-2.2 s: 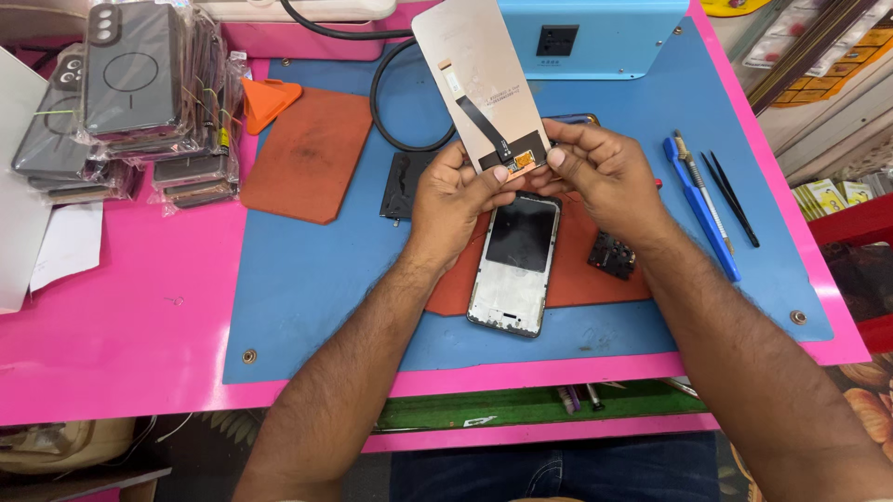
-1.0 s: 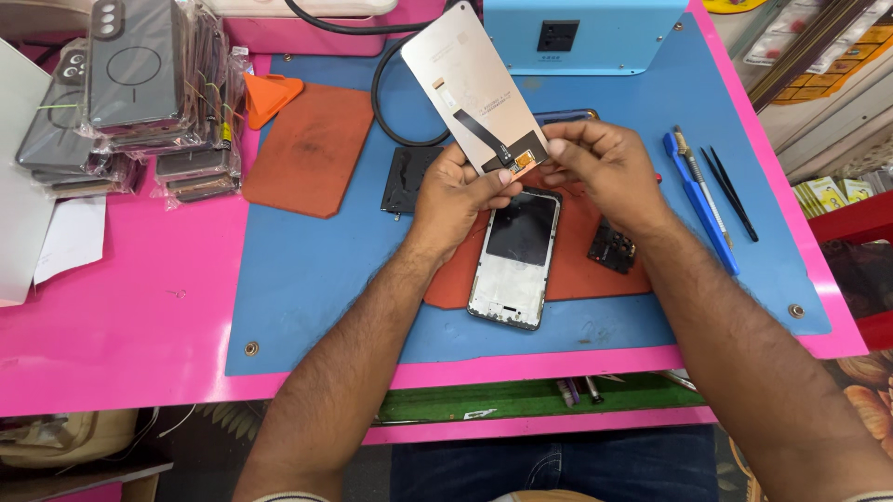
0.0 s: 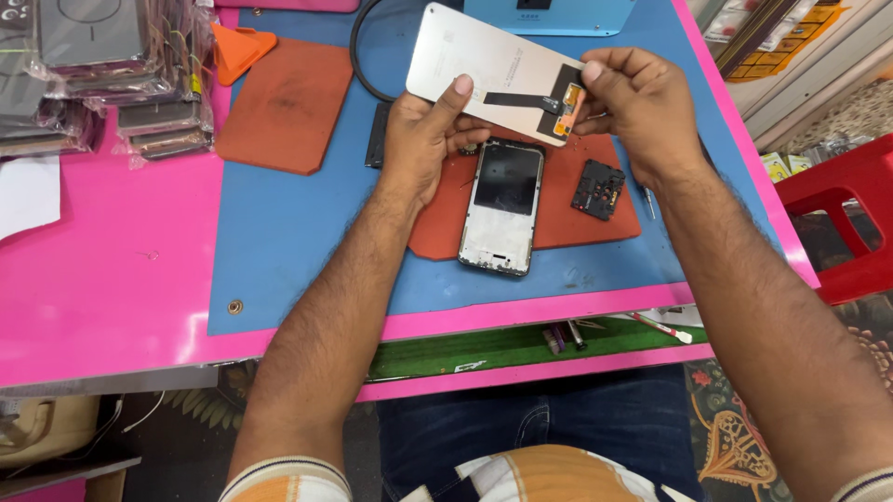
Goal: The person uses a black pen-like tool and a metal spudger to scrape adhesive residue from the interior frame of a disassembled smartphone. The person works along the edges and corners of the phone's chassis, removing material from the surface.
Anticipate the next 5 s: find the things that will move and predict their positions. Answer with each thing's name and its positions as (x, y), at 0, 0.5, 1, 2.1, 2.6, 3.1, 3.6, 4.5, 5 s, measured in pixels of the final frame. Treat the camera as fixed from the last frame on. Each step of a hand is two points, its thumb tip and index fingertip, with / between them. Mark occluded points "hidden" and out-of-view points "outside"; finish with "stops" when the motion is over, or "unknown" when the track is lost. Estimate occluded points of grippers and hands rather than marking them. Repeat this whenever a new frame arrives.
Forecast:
phone display panel with flex cable: (495, 74) (376, 125) (325, 169) (350, 193) stops
silver and black phone chassis: (502, 206) (502, 206) (500, 193) (506, 178) (503, 177) (509, 176) (508, 178) (504, 187) (494, 193)
black tweezers: (706, 134) (706, 134) (706, 134) (706, 134) (697, 122) (723, 195) (678, 249) (621, 165) (601, 203)
left hand: (464, 78)/(475, 87) (374, 70)/(376, 93) (305, 123)/(302, 120) (473, 185)/(475, 179) (473, 144)/(480, 141) (481, 140)/(481, 140) (481, 144)/(482, 140) (489, 224)/(496, 152) (461, 220)/(498, 158)
right hand: (592, 65)/(583, 66) (544, 230)/(545, 208) (512, 277)/(516, 239) (568, 230)/(575, 222) (720, 150)/(720, 132) (753, 193)/(781, 167) (616, 245)/(612, 231) (584, 156)/(584, 140) (574, 193)/(571, 180)

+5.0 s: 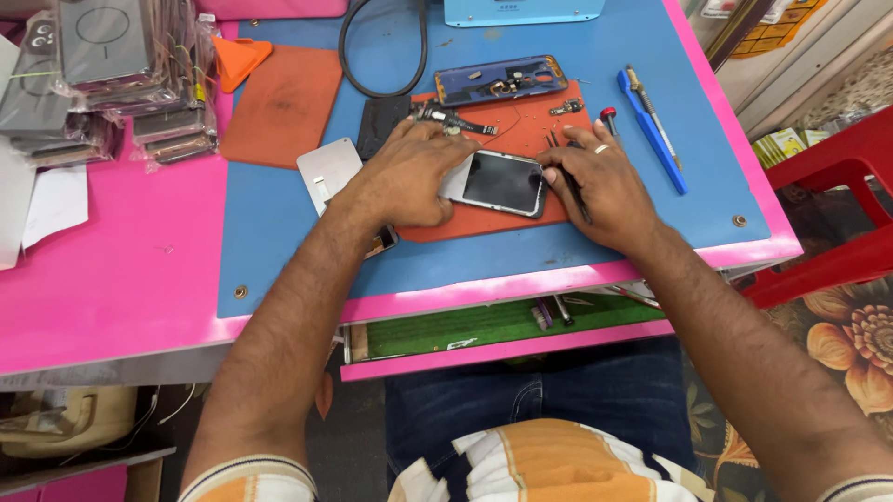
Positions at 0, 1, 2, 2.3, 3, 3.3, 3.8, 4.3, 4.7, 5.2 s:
silver and black phone chassis: (474, 179) (460, 156) stops
black tweezers: (571, 181) (588, 195) (562, 214) (546, 219) stops
left hand: (440, 205)/(473, 143) (494, 219)/(503, 189) (494, 228)/(504, 201) stops
right hand: (546, 173)/(543, 161) (565, 190)/(564, 180) (544, 208)/(546, 199) (538, 214)/(539, 205) stops

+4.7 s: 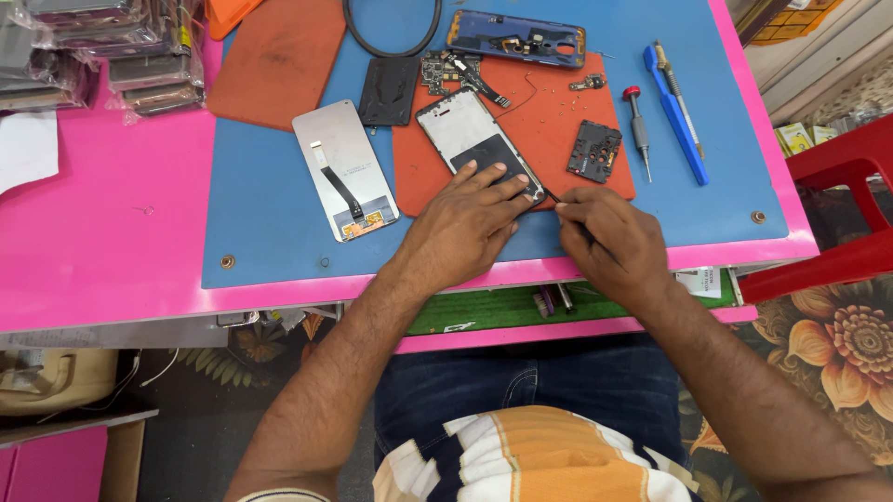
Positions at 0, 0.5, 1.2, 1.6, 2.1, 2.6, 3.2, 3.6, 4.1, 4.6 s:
silver and black phone chassis: (480, 152) (481, 151) (481, 152) (492, 160) (532, 181) (528, 201) stops
black tweezers: (580, 227) (581, 228) (577, 223) (644, 194) (656, 183) (627, 175) (617, 182) (578, 202) (560, 206) (560, 205)
left hand: (517, 226)/(529, 199) (519, 226)/(531, 198) (518, 226)/(530, 198) (473, 199)/(529, 133) (526, 221)/(513, 164) (498, 269)/(463, 169) (505, 268)/(462, 189) (511, 264)/(466, 201) (513, 265)/(469, 219) (512, 264)/(470, 221)
right hand: (564, 217)/(567, 209) (562, 215)/(565, 208) (561, 212)/(562, 202) (614, 179)/(612, 166) (623, 169)/(621, 156) (596, 165)/(600, 153) (586, 171)/(587, 155) (552, 194)/(556, 180) (534, 200)/(530, 180) (536, 193)/(533, 178)

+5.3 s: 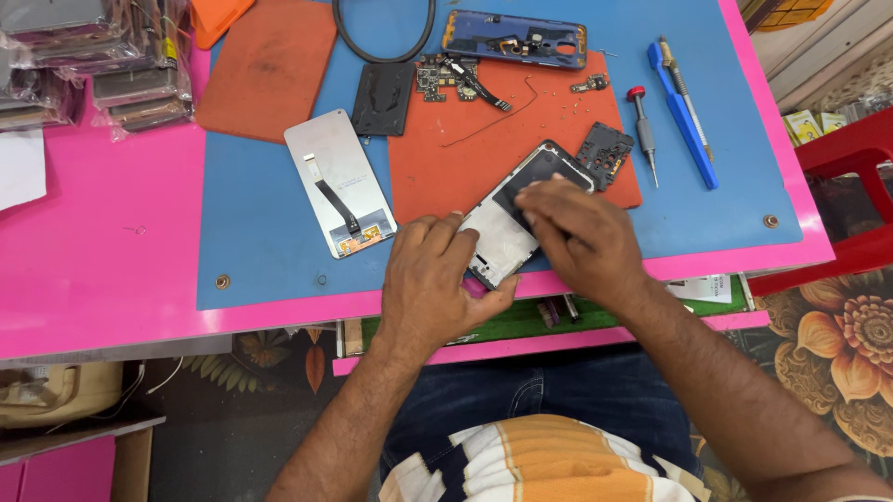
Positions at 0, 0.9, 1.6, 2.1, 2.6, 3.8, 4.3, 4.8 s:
black tweezers: (555, 223) (546, 231) (562, 219) (586, 182) (591, 186) (607, 182) (602, 178) (573, 202)
right hand: (533, 213)/(524, 199) (524, 221)/(515, 205) (536, 207)/(529, 192) (559, 178)/(551, 165) (564, 174)/(557, 161) (587, 164)/(582, 158) (576, 162)/(572, 153) (547, 194)/(540, 181)

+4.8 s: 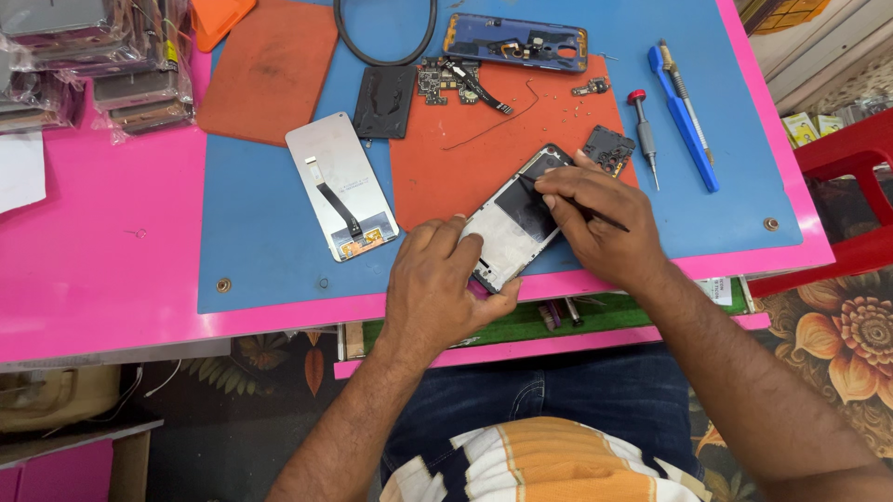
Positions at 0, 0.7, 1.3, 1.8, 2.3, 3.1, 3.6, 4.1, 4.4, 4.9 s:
silver and black phone chassis: (527, 218) (529, 216) (529, 216) (530, 217) (530, 217) (528, 217) (529, 217) (510, 196) (518, 191) (521, 188)
black tweezers: (575, 204) (580, 201) (582, 200) (587, 195) (584, 202) (561, 224) (571, 212) (540, 200) (544, 198) (534, 210)
left hand: (516, 282)/(474, 246) (517, 280)/(475, 245) (518, 282)/(477, 244) (517, 281)/(476, 245) (517, 279)/(478, 243) (519, 281)/(478, 245) (518, 280)/(477, 244) (506, 260)/(462, 218) (510, 267)/(467, 216) (512, 269)/(458, 193)
right hand: (549, 196)/(542, 183) (555, 192)/(550, 178) (562, 185)/(556, 174) (563, 184)/(557, 173) (560, 193)/(555, 179) (543, 212)/(536, 200) (548, 201)/(540, 191) (517, 195)/(511, 179) (520, 189)/(514, 175) (517, 199)/(508, 188)

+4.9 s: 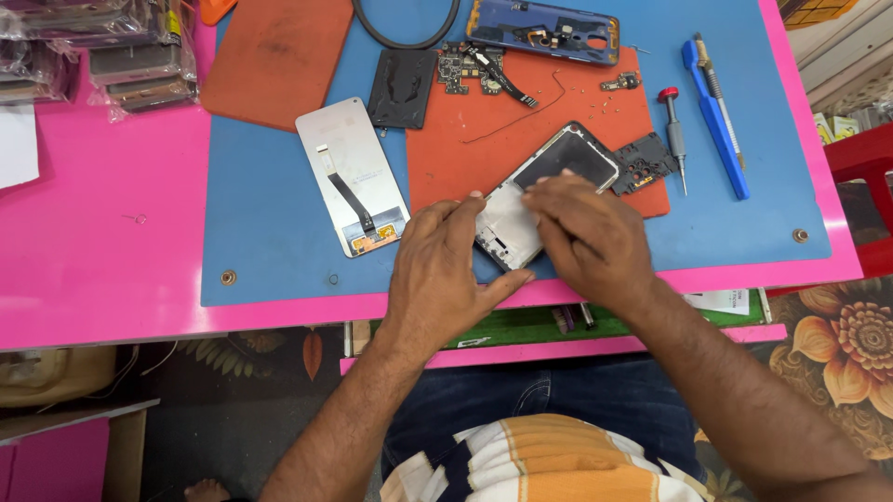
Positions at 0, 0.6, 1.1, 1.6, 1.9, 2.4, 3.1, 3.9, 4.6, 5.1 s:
silver and black phone chassis: (544, 195) (547, 197) (562, 197) stops
black tweezers: (558, 220) (560, 224) (589, 218) (583, 215) (578, 217) (557, 235) (550, 243) (546, 244) (546, 245) (536, 254)
left hand: (530, 280)/(477, 197) (528, 282)/(477, 198) (540, 285)/(492, 194) (541, 280)/(472, 207) stops
right hand: (540, 207)/(532, 196) (538, 218)/(530, 204) (557, 205)/(551, 192) (558, 203)/(555, 189) (555, 206)/(553, 194) (533, 227)/(530, 215) (531, 231)/(526, 219) (527, 234)/(522, 220) (522, 240)/(517, 224) (519, 245)/(511, 231)

